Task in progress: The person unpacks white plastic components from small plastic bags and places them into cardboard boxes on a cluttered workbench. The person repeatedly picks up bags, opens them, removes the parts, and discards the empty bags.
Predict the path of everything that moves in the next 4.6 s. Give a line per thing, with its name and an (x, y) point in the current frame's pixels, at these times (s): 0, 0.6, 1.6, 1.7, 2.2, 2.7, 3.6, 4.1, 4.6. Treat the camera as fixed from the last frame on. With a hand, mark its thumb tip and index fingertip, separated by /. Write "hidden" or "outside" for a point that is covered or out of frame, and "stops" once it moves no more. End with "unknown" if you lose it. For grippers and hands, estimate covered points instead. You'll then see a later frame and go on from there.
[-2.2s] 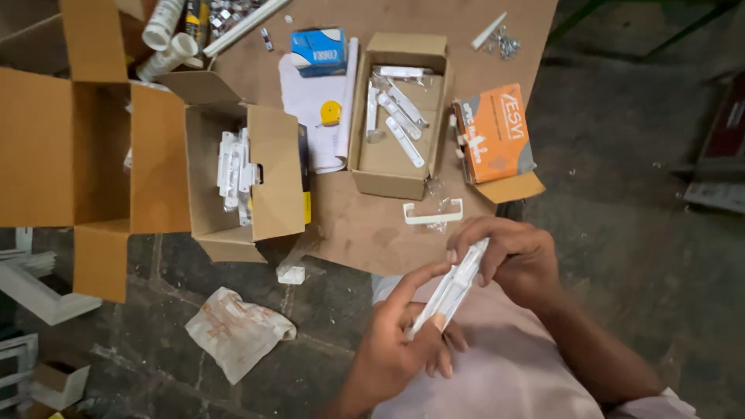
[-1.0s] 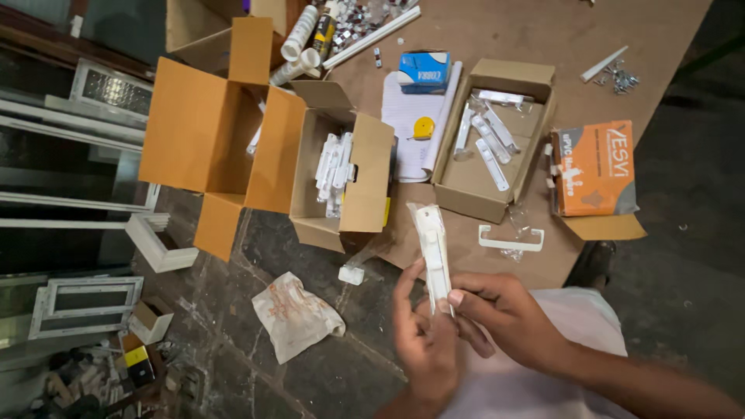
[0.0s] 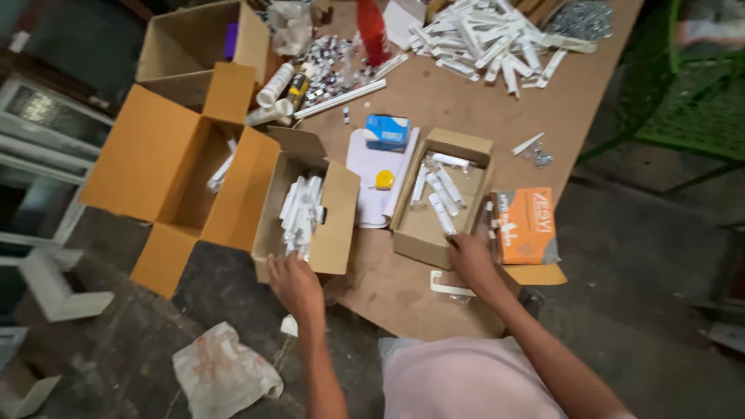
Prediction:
white plastic window latch: (442, 214) (425, 294) (314, 240) hidden hidden hidden hidden hidden hidden
bagged white window latch: (441, 193) (441, 193) (441, 193) (441, 193) (436, 204) (467, 285) (439, 280) (479, 330) (193, 185)
bagged white window latch: (451, 186) (451, 186) (451, 186) (451, 186) (443, 204) (479, 278) (518, 279) (480, 287) (549, 266)
left hand: (302, 260)/(294, 254) (418, 286)/(422, 274) (319, 248)/(305, 246) (333, 256)/(317, 240) (421, 291)/(415, 282) (462, 269)/(471, 255) (420, 261)/(440, 253) (482, 295)/(503, 293) (190, 188)/(201, 193)
right hand: (454, 249)/(452, 241) (444, 324)/(451, 302) (451, 292)/(457, 271) (447, 261)/(453, 242) (446, 222)/(450, 228) (476, 325)/(493, 279) (502, 317)/(519, 288) (491, 316)/(499, 304) (555, 278)/(549, 260)

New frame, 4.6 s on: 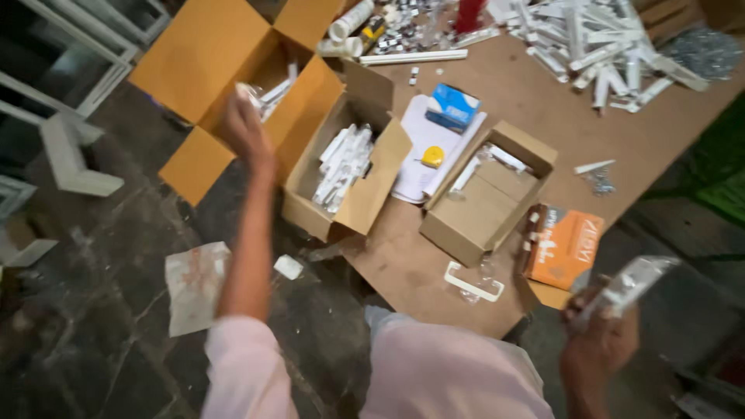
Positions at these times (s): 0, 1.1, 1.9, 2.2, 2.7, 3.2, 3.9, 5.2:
bagged white window latch: (623, 289) (573, 285) (270, 103) hidden hidden hidden hidden hidden
bagged white window latch: (506, 158) (506, 158) (506, 158) (496, 159) (508, 178) (552, 239) (548, 259) (461, 222)
bagged white window latch: (466, 175) (466, 175) (466, 175) (466, 175) (480, 177) (482, 202) (495, 236) (456, 237)
left hand: (243, 100)/(251, 108) (557, 347)/(557, 306) (276, 145)/(256, 121) (427, 232)/(428, 218) (474, 197)/(462, 186) (453, 260)/(455, 251) (468, 324)/(457, 304) (456, 294)/(455, 290)
right hand: (606, 301)/(602, 280) (554, 311)/(535, 277) (494, 235)/(493, 222) (495, 180)/(498, 163) (499, 200)/(507, 193) (529, 295)/(533, 281) (522, 315)/(519, 307) (507, 290)/(498, 264)

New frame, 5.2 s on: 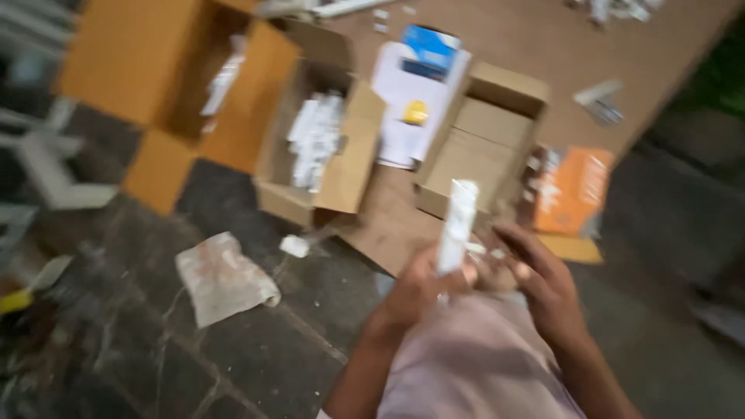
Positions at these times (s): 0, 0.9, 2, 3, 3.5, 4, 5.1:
bagged white window latch: (458, 227) (523, 266) hidden hidden hidden hidden hidden
orange ESVI carton: (572, 192) (572, 192) (557, 205) (555, 217) (541, 200) (554, 185) (576, 170)
left hand: (464, 278)/(461, 271) (490, 298)/(495, 273) (445, 285)/(447, 285) (480, 376)/(478, 375) (538, 344)/(532, 343) (552, 345)/(551, 343) (713, 268)/(700, 246)
right hand: (520, 268)/(506, 235) (534, 258)/(529, 241) (545, 240)/(572, 222) (564, 259)/(594, 234) (527, 251)/(544, 208) (545, 233)/(562, 191) (615, 194)/(604, 180)

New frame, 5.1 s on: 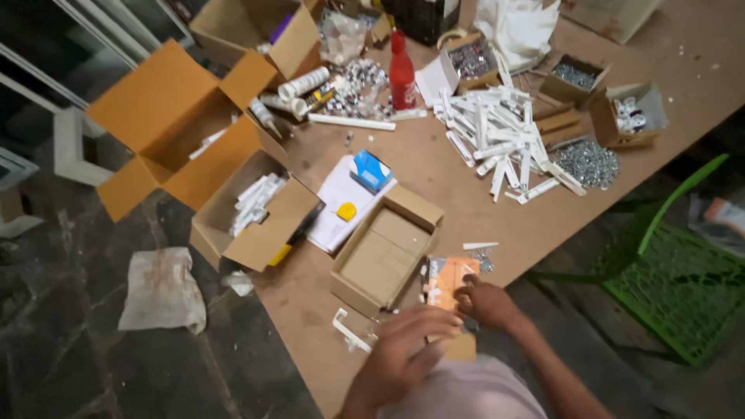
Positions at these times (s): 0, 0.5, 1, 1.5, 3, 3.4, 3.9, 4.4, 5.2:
orange ESVI carton: (452, 286) (446, 235) stops
bunch of white window latches: (475, 130) (475, 130) (475, 130) (475, 130) (459, 83) (434, 111) (392, 113) (366, 178) (376, 196)
handful of white window latches: hidden hidden hidden hidden hidden hidden (455, 158) (470, 174) (450, 157)
left hand: (440, 353)/(445, 337) (405, 310)/(401, 291) (335, 290)/(323, 273) (317, 258)/(301, 242) (404, 164)/(398, 147) (437, 136)/(429, 145) (408, 151)/(406, 152) (371, 238)/(362, 222) (393, 235)/(379, 212)
right hand: (455, 306)/(454, 294) (468, 272)/(464, 248) (443, 341)/(439, 316) (459, 347)/(456, 317) (457, 126)/(480, 89) (448, 152)/(451, 120) (407, 167)/(415, 143) (464, 179)/(498, 176) (440, 171)/(454, 155)

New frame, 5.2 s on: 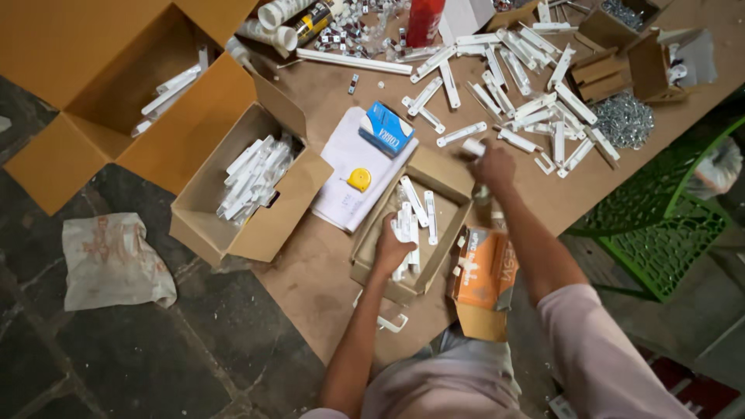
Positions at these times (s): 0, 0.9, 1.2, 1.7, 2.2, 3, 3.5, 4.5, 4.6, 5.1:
white plastic window latch: hidden (432, 278) (437, 288) (433, 336) (418, 352) (416, 357) (155, 106) hidden hidden hidden
bagged white window latch: hidden (409, 274) (411, 288) (406, 325) (399, 381) (394, 393) (183, 125) (412, 353) (412, 352) (375, 328)
white plastic window latch: hidden (451, 241) (468, 255) (489, 303) (482, 335) (452, 339) (475, 304) (432, 377) (433, 377) (401, 326)
left hand: (413, 245)/(395, 215) (405, 264)/(395, 249) (409, 299)/(411, 278) (400, 363)/(410, 341) (379, 350)/(397, 351) (373, 343)/(388, 352) (118, 125)/(147, 117) (378, 403)/(417, 373) (393, 406)/(422, 375) (356, 339)/(378, 335)
right hand: (466, 168)/(482, 148) (438, 257)/(427, 257) (464, 263)/(444, 270) (478, 320)/(451, 313) (460, 345)/(447, 358) (441, 346)/(434, 357) (460, 296)/(448, 300) (451, 372)/(447, 340) (452, 372)/(447, 338) (438, 343)/(448, 302)

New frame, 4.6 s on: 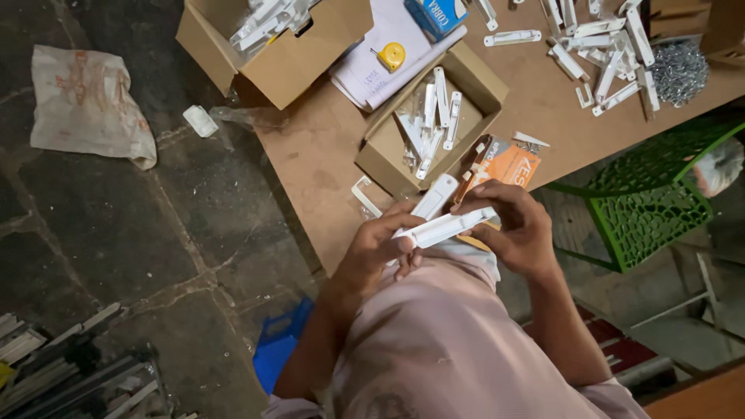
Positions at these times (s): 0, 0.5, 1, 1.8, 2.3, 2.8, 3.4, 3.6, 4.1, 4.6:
bagged white window latch: (433, 199) (395, 178) outside outside (347, 151) (352, 127) (417, 203) (418, 210) outside hidden
white plastic window latch: (446, 227) (424, 178) outside hidden hidden hidden hidden hidden hidden hidden
left hand: (402, 236)/(429, 231) (374, 181)/(393, 190) outside (294, 3)/outside (339, 159)/(355, 147) (336, 132)/(369, 122) (391, 194)/(421, 188) (393, 197)/(414, 194) outside (307, 58)/(283, 35)
right hand: (465, 229)/(475, 191) (456, 204)/(488, 157) (482, 196)/(489, 170) (433, 34)/(435, 12) outside outside (469, 176)/(464, 170) (474, 185)/(463, 181) (494, 177)/(485, 153) (497, 172)/(488, 169)

